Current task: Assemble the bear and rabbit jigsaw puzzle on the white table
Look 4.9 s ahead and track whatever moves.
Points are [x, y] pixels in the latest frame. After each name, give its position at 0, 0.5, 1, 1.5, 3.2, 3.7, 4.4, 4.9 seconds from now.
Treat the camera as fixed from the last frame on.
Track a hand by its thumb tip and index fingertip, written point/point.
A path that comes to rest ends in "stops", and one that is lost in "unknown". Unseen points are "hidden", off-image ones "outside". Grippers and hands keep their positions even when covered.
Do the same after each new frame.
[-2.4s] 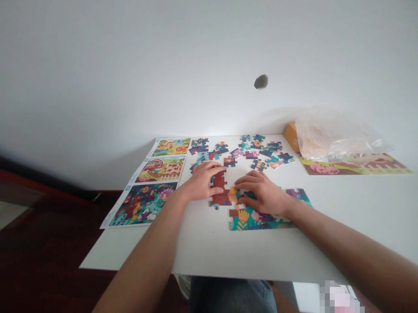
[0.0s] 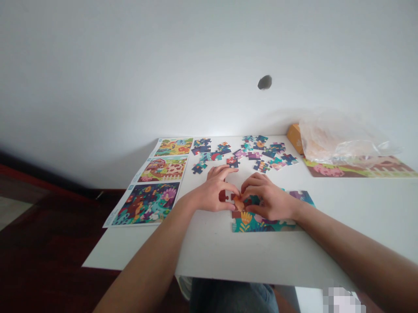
smartphone: [342, 301] [342, 301] [342, 301] [342, 301] [343, 306] [340, 310] outside outside
right hand: [248, 209]/[244, 205] [248, 206]/[244, 205] [386, 272]/[363, 268] [343, 286]/[351, 279] [330, 294]/[349, 290] unknown

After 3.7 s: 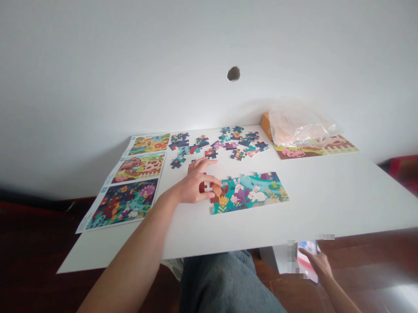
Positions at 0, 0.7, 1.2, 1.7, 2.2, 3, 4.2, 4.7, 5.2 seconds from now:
smartphone: [305, 262] [298, 268] [294, 268] [294, 267] [293, 268] hidden [291, 270] stops

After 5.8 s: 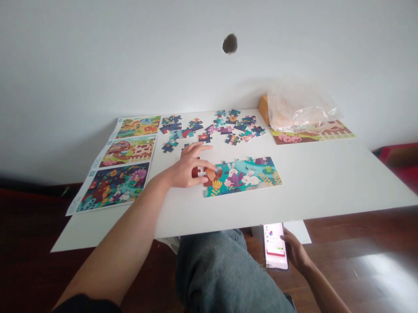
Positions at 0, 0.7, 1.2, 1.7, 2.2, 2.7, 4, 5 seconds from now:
right hand: [280, 237]/[273, 230] [271, 229]/[269, 234] unknown

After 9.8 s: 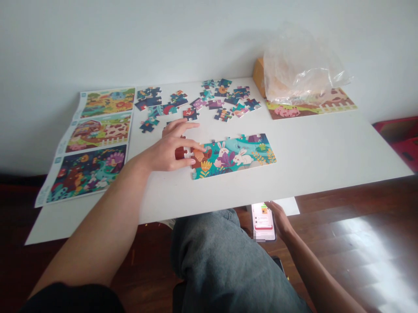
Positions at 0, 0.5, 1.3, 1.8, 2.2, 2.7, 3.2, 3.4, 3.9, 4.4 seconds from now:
smartphone: [263, 220] [263, 220] [261, 219] [263, 219] [263, 219] [262, 219] [261, 218] [262, 218] [272, 217] [277, 217]
right hand: [265, 202]/[265, 208] [265, 202]/[264, 209] [266, 202]/[263, 209] [266, 201]/[263, 209] [266, 201]/[264, 209] [264, 202]/[264, 209] [262, 205]/[261, 209] [263, 205]/[262, 209] [276, 203]/[275, 209] [279, 200]/[280, 204]

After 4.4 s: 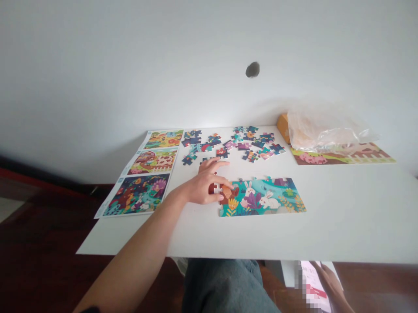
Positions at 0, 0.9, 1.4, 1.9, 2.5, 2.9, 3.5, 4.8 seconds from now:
smartphone: [315, 285] [308, 278] stops
left hand: [220, 198]/[231, 190] [207, 169]/[215, 162] [207, 172]/[214, 164] [207, 178]/[216, 167] [211, 182]/[217, 168] [212, 179]/[217, 166] [211, 180]/[219, 168] [215, 186]/[223, 174]
right hand: [311, 259]/[314, 266] [299, 259]/[314, 256] [296, 258]/[303, 256] unknown

